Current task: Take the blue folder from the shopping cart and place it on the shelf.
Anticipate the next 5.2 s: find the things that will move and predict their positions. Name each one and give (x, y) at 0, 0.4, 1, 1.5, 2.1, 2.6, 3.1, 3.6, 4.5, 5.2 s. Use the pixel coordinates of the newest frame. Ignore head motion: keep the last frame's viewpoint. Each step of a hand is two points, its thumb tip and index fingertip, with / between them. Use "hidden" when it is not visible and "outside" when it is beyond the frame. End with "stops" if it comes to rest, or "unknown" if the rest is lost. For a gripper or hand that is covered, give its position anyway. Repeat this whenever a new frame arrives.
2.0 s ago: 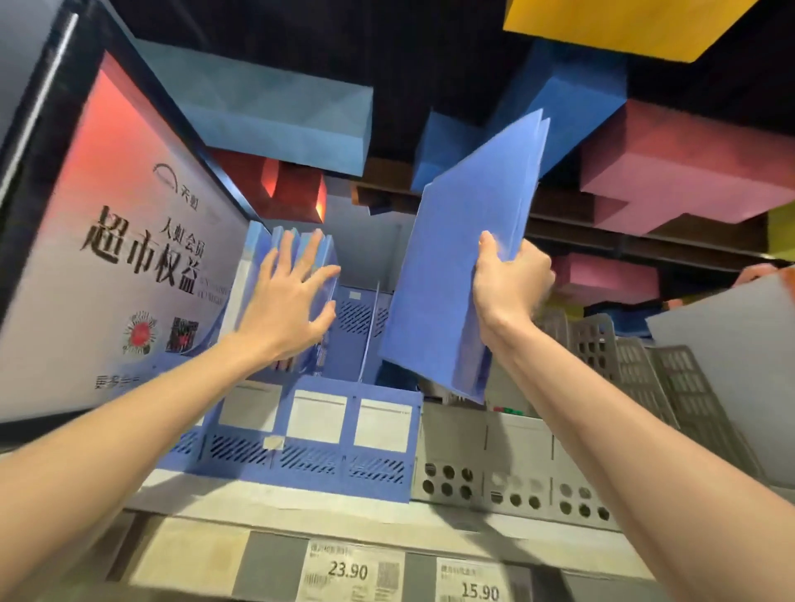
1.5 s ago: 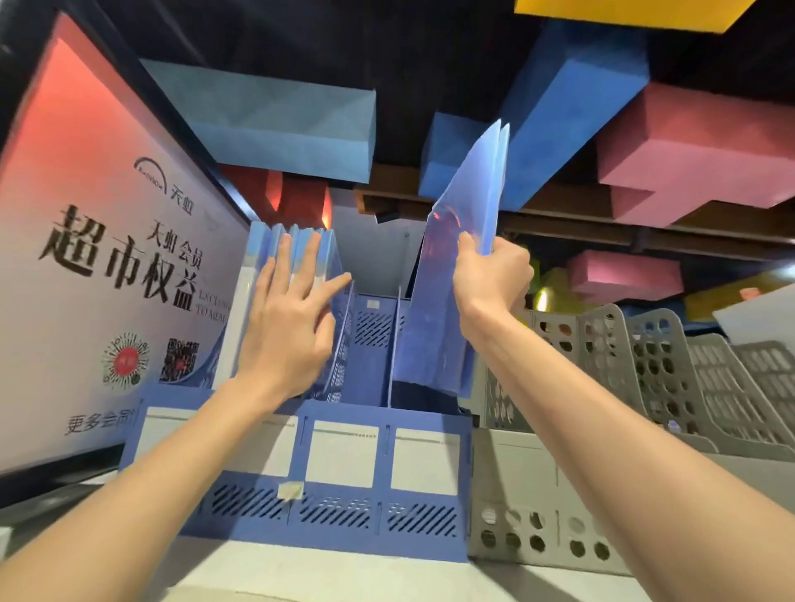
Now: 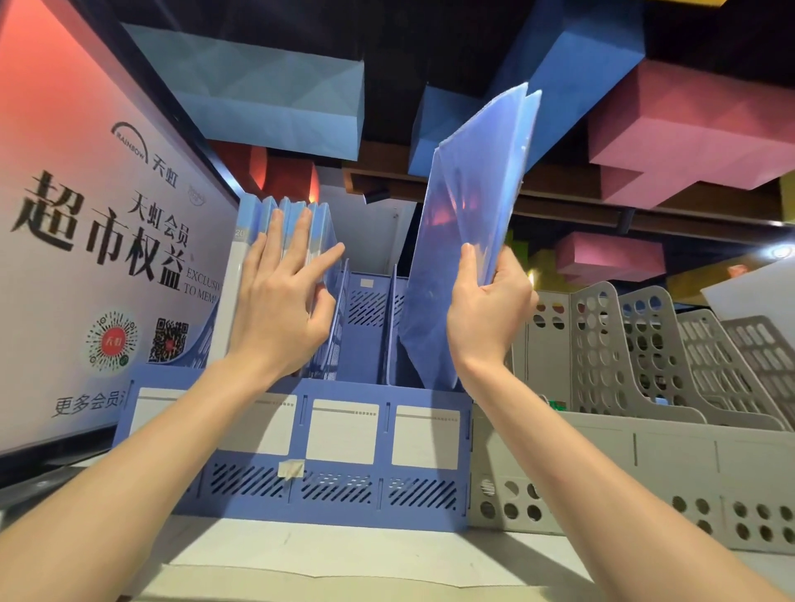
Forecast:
pair of blue plastic folders: (462, 242) (433, 273) (423, 306) (434, 314) (420, 293) stops
left hand: (321, 286)/(338, 240) (321, 286)/(336, 240) (322, 287)/(336, 242) (309, 308)/(322, 247) (231, 501)/(275, 461) unknown
right hand: (476, 245)/(465, 259) (448, 273)/(440, 292) (419, 311)/(436, 299) (433, 334)/(450, 321) (426, 525)/(404, 546) unknown

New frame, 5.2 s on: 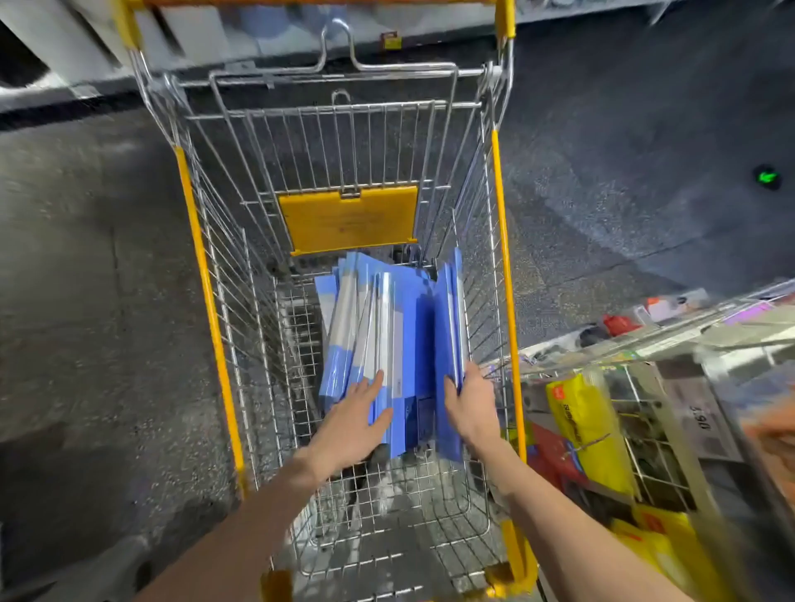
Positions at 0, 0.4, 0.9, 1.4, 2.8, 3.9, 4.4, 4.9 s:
pair of blue plastic folders: (450, 350) (403, 383) (331, 519) outside hidden hidden hidden hidden
left hand: (393, 408)/(381, 367) (427, 378)/(394, 350) (357, 483)/(380, 471) outside unknown
right hand: (450, 377)/(459, 378) (421, 436)/(431, 427) outside/(386, 559) outside unknown

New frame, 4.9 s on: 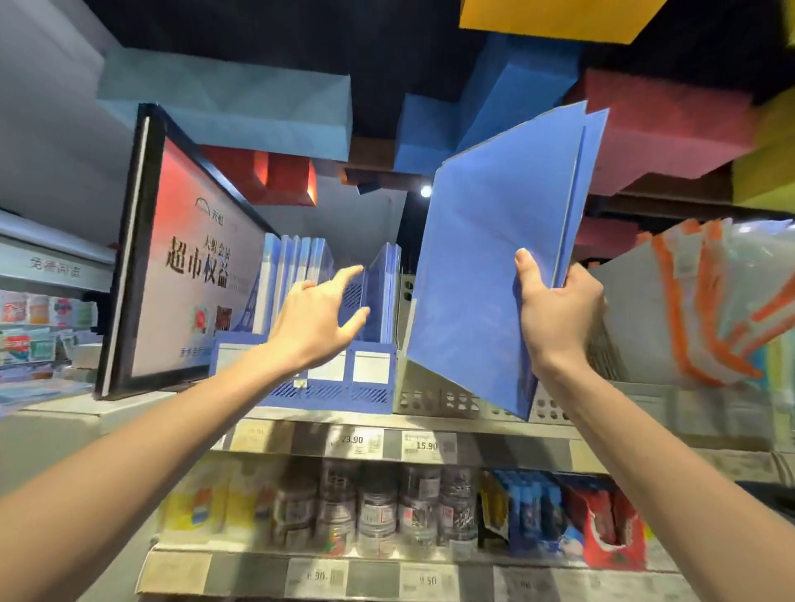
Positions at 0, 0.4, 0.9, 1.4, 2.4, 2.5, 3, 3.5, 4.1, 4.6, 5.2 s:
pair of blue plastic folders: (497, 261) (446, 244) (416, 254) (389, 269) (379, 281) (378, 281) (376, 278) (375, 289) (377, 295) (380, 296) (381, 303)
left hand: (363, 307)/(355, 263) (397, 314)/(377, 265) (371, 315)/(356, 264) (377, 316)/(355, 264) (379, 313)/(361, 266) (380, 315)/(362, 266) (378, 316)/(361, 265) (376, 315)/(357, 264) (373, 318)/(358, 266) (375, 319)/(359, 268) (312, 319)/(313, 317)
right hand: (527, 251)/(535, 289) (467, 231)/(467, 244) (428, 236)/(429, 244) (391, 251)/(396, 275) (387, 277)/(385, 282) (383, 275)/(376, 280) (382, 285)/(382, 267) (379, 309)/(383, 291) (382, 298)/(387, 287) (382, 301)/(388, 293) (359, 319)/(351, 338)

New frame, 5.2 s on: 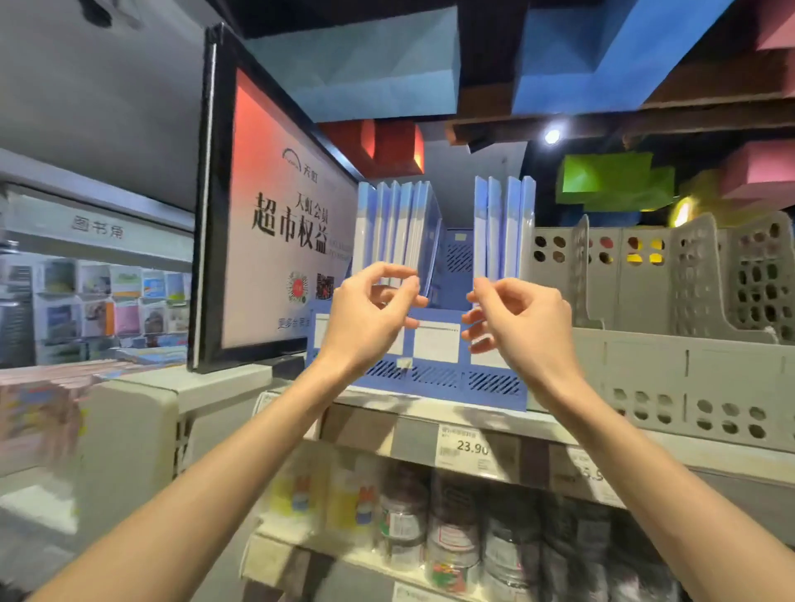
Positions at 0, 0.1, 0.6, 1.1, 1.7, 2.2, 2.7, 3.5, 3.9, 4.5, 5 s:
left hand: (414, 280)/(415, 277) (359, 308)/(364, 306) outside outside outside outside outside outside outside outside outside
right hand: (479, 278)/(468, 306) (425, 306)/(416, 337) outside outside outside outside outside outside outside outside unknown

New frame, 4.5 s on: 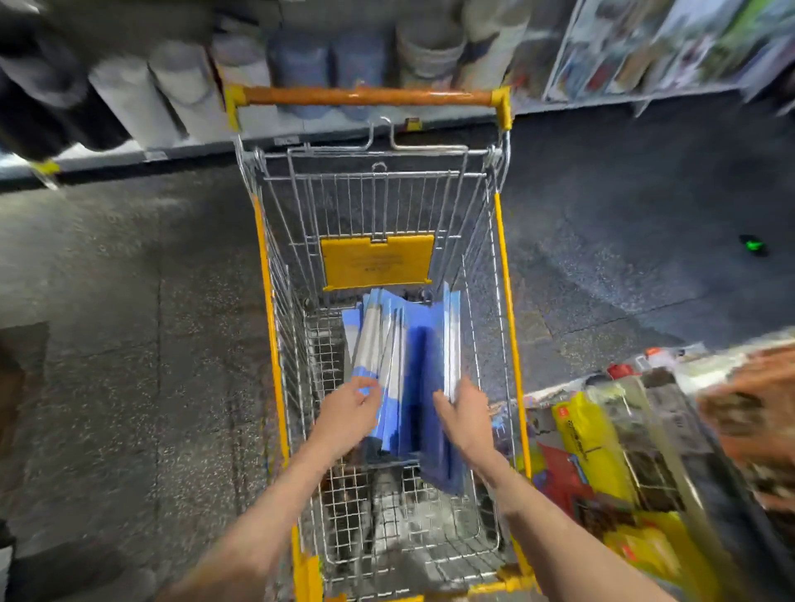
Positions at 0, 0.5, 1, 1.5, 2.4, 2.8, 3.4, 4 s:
pair of blue plastic folders: (445, 379) (385, 449) (427, 491) (543, 519) (606, 496) (691, 428) hidden hidden
left hand: (387, 386)/(383, 387) (364, 429)/(394, 434) (375, 537)/(398, 453) outside/(577, 510) (559, 524)/(661, 505) (581, 341)/(473, 291) unknown
right hand: (439, 392)/(451, 397) (349, 532)/(354, 492) outside/(421, 536) outside outside unknown

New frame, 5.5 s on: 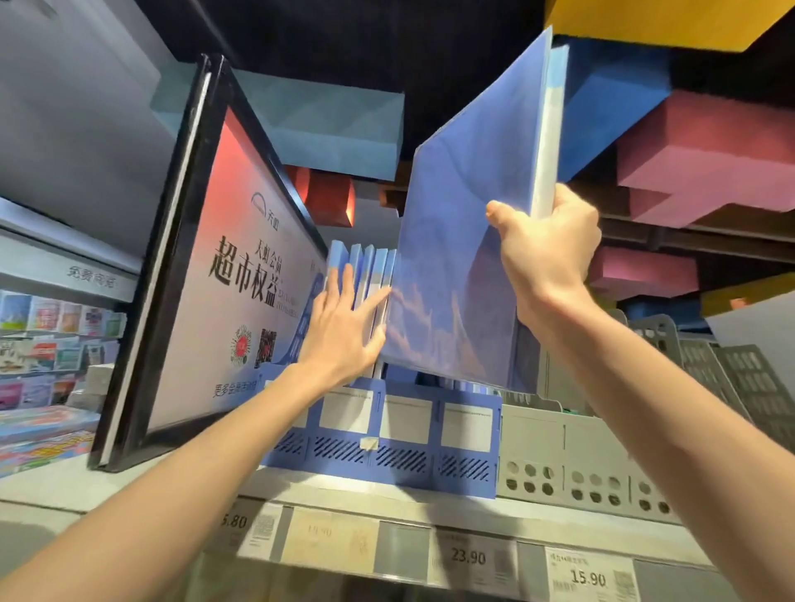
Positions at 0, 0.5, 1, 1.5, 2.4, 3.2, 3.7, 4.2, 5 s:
pair of blue plastic folders: (472, 230) (516, 239) (454, 256) (428, 281) (413, 288) (410, 291) (404, 312) (405, 318) (459, 344)
left hand: (383, 323)/(387, 283) (389, 345)/(383, 283) (378, 341)/(385, 286) (380, 341)/(384, 290) (403, 361)/(394, 293) (395, 353)/(392, 292) (395, 352)/(393, 294) (395, 352)/(392, 295) (309, 430)/(315, 445)
right hand: (495, 202)/(508, 200) (533, 217)/(546, 209) (462, 239)/(474, 239) (427, 265)/(431, 264) (420, 283)/(416, 272) (411, 317)/(416, 288) (413, 324)/(412, 312) (410, 332)/(411, 320) (374, 415)/(356, 424)

